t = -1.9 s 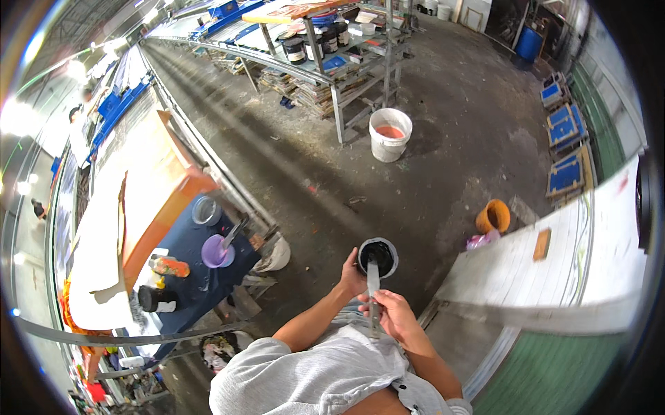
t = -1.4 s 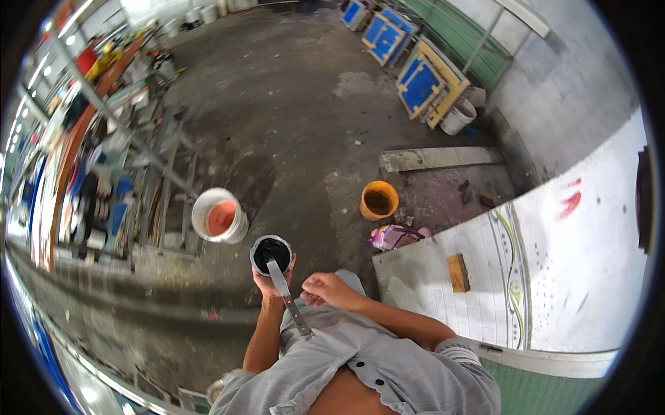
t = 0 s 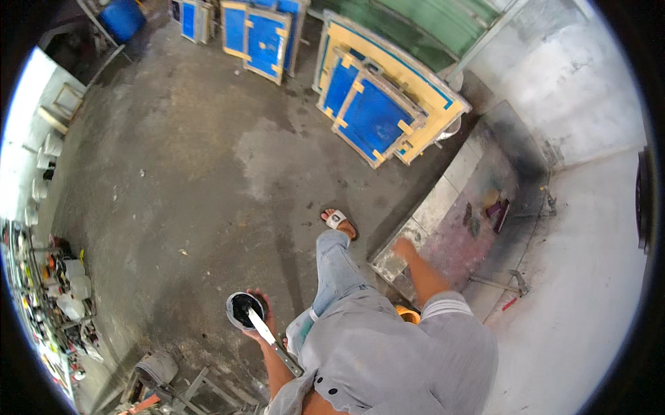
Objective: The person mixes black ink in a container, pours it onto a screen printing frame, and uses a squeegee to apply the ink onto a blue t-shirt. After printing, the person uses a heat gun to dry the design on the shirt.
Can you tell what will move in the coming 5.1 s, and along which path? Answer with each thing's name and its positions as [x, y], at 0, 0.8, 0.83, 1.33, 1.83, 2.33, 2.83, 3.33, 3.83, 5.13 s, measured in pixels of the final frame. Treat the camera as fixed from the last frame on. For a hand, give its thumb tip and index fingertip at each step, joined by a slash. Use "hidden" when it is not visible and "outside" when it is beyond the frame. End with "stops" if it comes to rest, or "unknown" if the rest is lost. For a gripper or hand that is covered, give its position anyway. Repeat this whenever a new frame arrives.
small tub of black ink: [246, 310] [278, 285] [278, 286] [280, 389] outside outside outside outside outside outside
metal ink spatula: [272, 340] [310, 317] [309, 318] [309, 377] outside outside [273, 413] outside outside [179, 383]
bright blue printing screen with worn frame: [376, 119] [347, 131] [342, 135] [221, 310] outside [216, 411] outside stops
left hand: [233, 317]/[240, 300] [265, 283]/[268, 267] [266, 284]/[270, 268] [283, 401]/[264, 389] outside outside outside outside outside outside
right hand: [392, 242]/[398, 244] [373, 161]/[376, 155] [367, 166]/[370, 160] [250, 267]/[243, 271] [194, 386]/[194, 390] [191, 369]/[195, 384] [216, 396]/[217, 390] outside outside [171, 374]/[175, 375]

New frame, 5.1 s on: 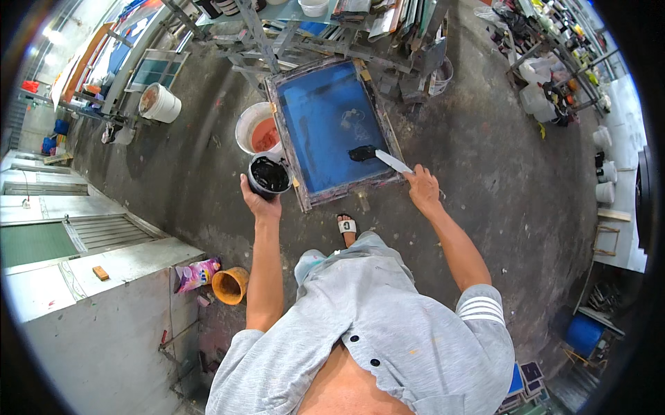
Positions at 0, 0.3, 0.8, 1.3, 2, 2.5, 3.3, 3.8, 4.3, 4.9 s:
small tub of black ink: [269, 175] [264, 193] [263, 201] [275, 206] [303, 170] [347, 154] [455, 168] [502, 156] [472, 109] [498, 91]
metal ink spatula: [398, 165] [381, 188] [386, 177] [386, 176] [368, 179] [369, 213] [489, 245] [516, 190] [542, 154] hidden
left hand: [240, 177]/[253, 165] [237, 195]/[251, 183] [237, 201]/[250, 190] [251, 207]/[263, 196] [283, 162]/[293, 158] [324, 142]/[337, 138] [433, 156]/[449, 152] [487, 144]/[502, 148] [456, 98]/[469, 103] [488, 82]/[500, 87]
right hand: [412, 179]/[406, 175] [379, 210]/[383, 196] [397, 196]/[392, 187] [393, 201]/[390, 190] [380, 201]/[375, 185] [393, 250]/[388, 231] [497, 273]/[492, 256] [512, 222]/[517, 205] [537, 184]/[536, 179] [537, 175]/[535, 176]

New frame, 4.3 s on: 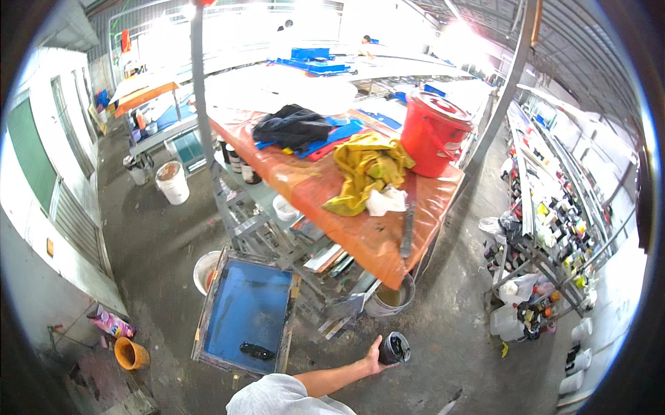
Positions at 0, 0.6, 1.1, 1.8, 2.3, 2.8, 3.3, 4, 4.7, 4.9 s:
small tub of black ink: [394, 349] [441, 331] [478, 307] [536, 316] [556, 337] [590, 341] [592, 311] [591, 261] [587, 218] [586, 211]
metal ink spatula: [449, 405] hidden hidden [518, 412] [546, 400] [573, 368] [589, 346] [599, 277] [596, 224] [591, 214]
left hand: [380, 335]/[396, 341] [433, 322]/[446, 327] [471, 298]/[482, 301] [534, 307]/[539, 312] [555, 331]/[559, 337] [589, 336]/[591, 340] [591, 307]/[593, 309] [590, 259]/[592, 261] [586, 212]/[586, 214] [585, 205]/[585, 207]
right hand: outside [459, 409]/[455, 410] [500, 383]/[496, 383] [517, 407]/[516, 409] [541, 398]/[541, 399] [540, 404]/[540, 406] [585, 349]/[586, 350] [582, 315]/[582, 316] [598, 228]/[597, 226] [594, 220]/[593, 217]

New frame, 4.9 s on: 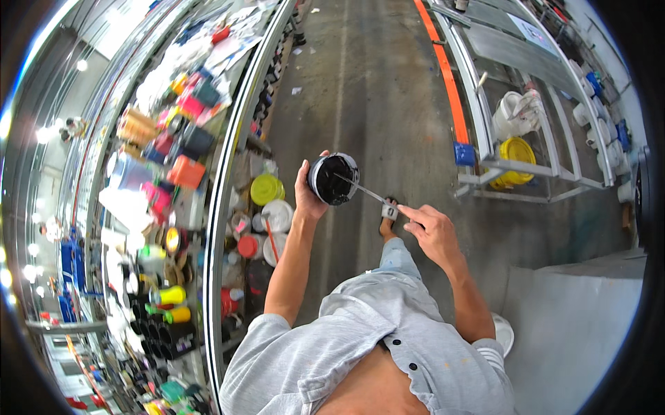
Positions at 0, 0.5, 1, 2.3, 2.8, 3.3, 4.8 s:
small tub of black ink: [334, 178] [327, 20] outside outside outside outside outside
metal ink spatula: [374, 195] [352, 27] outside outside outside outside outside
left hand: [305, 161]/[329, 153] [306, 41]/[320, 40] outside outside outside outside outside
right hand: [410, 226]/[403, 208] [373, 38]/[363, 33] outside outside outside outside outside

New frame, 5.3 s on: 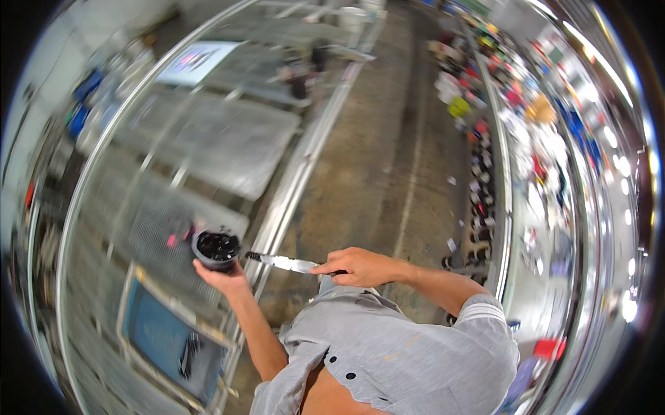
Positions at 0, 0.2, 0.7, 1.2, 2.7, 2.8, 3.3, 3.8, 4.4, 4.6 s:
small tub of black ink: [216, 248] [254, 177] [359, 83] [378, 57] [329, 37] stops
metal ink spatula: [294, 265] [336, 185] [412, 101] [414, 61] [343, 42] [347, 34] stops
squeegee with green blade: [351, 54] [351, 54] [351, 54] [351, 54] [337, 82] [346, 73] [428, 167] [436, 126] [322, 29] [325, 23]
stained white rag: hidden hidden [311, 20] [311, 20] [311, 20] [311, 20] [311, 20] [311, 20] [325, 5] [317, 11]
left hand: [192, 261]/[199, 246] [236, 178]/[245, 166] [344, 74]/[354, 71] [364, 51]/[372, 49] [334, 79]/[337, 87] [348, 73]/[346, 80] [422, 163]/[427, 166] [438, 108]/[440, 119] [328, 23]/[315, 27] [326, 17]/[314, 19]
right hand: [333, 278]/[309, 272] [361, 208]/[340, 196] [424, 121]/[414, 116] [424, 83]/[419, 75] [349, 48]/[343, 43] [356, 39]/[352, 34] [374, 59]/[370, 60] [311, 45]/[310, 46] [331, 12]/[326, 14] [322, 17]/[316, 15]

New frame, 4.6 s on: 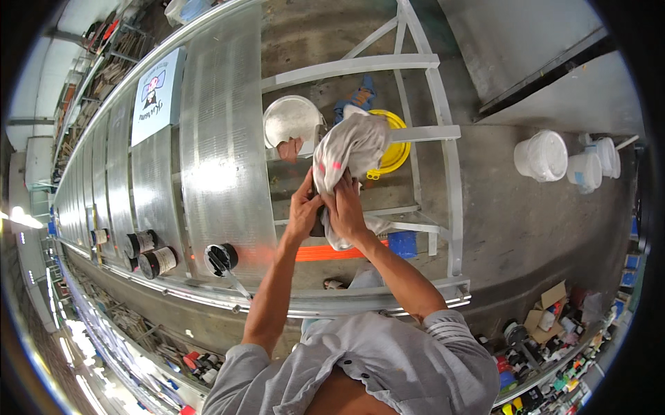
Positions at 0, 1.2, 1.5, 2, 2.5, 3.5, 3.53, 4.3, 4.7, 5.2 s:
teal printing screen with silver frame: [93, 235] [93, 235] [93, 235] [93, 235] [93, 235] [93, 235] [93, 235] [93, 235] [96, 227] [64, 233]
squeegee with green blade: [320, 202] [322, 202] [322, 202] [329, 176] [168, 271] [200, 337] [205, 335] [183, 329] [145, 318] [131, 299]
stained white rag: [348, 161] [339, 160] [374, 133] [366, 135] [307, 135] hidden hidden hidden hidden hidden
left hand: [328, 200]/[320, 170] [327, 190]/[327, 174] [319, 215]/[352, 210] [308, 162]/[296, 162] [165, 311]/[166, 301] [205, 344]/[210, 345] [209, 341]/[213, 343] [184, 327]/[188, 330] [144, 316]/[148, 321] [129, 298]/[133, 302]
right hand: [330, 189]/[337, 166] [316, 185]/[313, 170] [380, 102]/[376, 99] [339, 137]/[334, 123] [332, 100]/[326, 82] [119, 229]/[119, 219] [117, 228]/[117, 219] [105, 218]/[116, 213] [112, 211]/[116, 207] [81, 226]/[81, 221]

